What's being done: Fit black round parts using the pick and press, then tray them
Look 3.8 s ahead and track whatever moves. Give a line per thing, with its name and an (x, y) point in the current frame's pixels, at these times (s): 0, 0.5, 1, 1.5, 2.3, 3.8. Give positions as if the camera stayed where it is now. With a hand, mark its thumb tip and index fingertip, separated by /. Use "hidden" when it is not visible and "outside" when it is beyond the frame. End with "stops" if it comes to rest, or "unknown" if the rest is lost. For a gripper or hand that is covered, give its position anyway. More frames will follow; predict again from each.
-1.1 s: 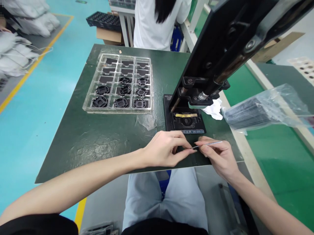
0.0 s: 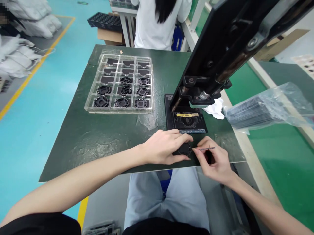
black round plastic part: (184, 149) (184, 150) (184, 150) (183, 148) (187, 127) (188, 121)
thin metal pick: (203, 149) (203, 150) (199, 151) (215, 139) (219, 134) hidden
left hand: (189, 160)/(189, 141) (188, 160)/(188, 141) (187, 158)/(189, 141) (191, 161)/(187, 139) (192, 140)/(186, 122) (182, 134)/(184, 121)
right hand: (195, 150)/(199, 155) (195, 149)/(198, 153) (194, 149)/(196, 155) (210, 138)/(207, 143) (212, 135)/(203, 133) unknown

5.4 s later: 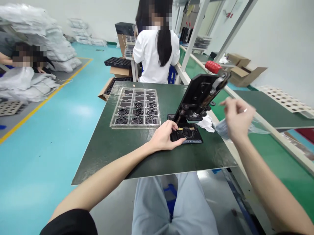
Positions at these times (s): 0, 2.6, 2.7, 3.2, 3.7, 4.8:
left hand: (184, 140)/(176, 131) (159, 116)/(160, 113) (172, 131)/(174, 128) (185, 153)/(188, 149) (186, 150)/(190, 149) (183, 154)/(186, 153)

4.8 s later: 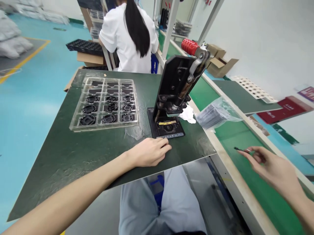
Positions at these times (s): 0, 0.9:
left hand: (164, 151)/(167, 150) (174, 159)/(175, 148)

